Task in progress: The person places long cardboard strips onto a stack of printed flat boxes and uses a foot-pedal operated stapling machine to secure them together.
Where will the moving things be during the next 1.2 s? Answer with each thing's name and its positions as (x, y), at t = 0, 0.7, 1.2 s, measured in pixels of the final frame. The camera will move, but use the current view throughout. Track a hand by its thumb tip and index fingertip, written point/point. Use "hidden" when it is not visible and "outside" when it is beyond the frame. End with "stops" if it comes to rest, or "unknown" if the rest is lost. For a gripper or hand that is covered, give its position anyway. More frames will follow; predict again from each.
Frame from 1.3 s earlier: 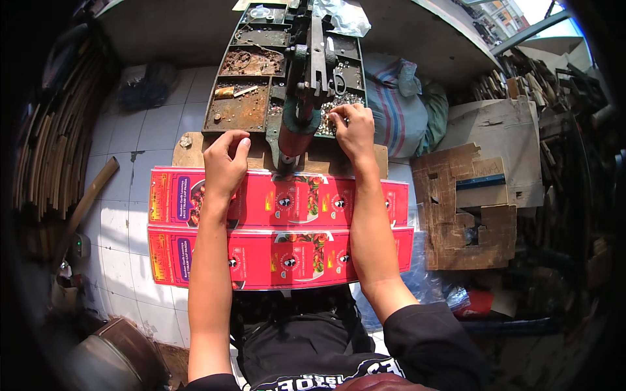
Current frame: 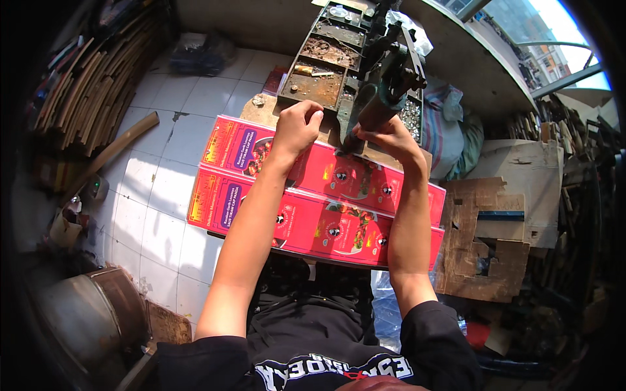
right hand: (361, 136)/(357, 128) (361, 135)/(356, 128) (393, 121)/(396, 114)

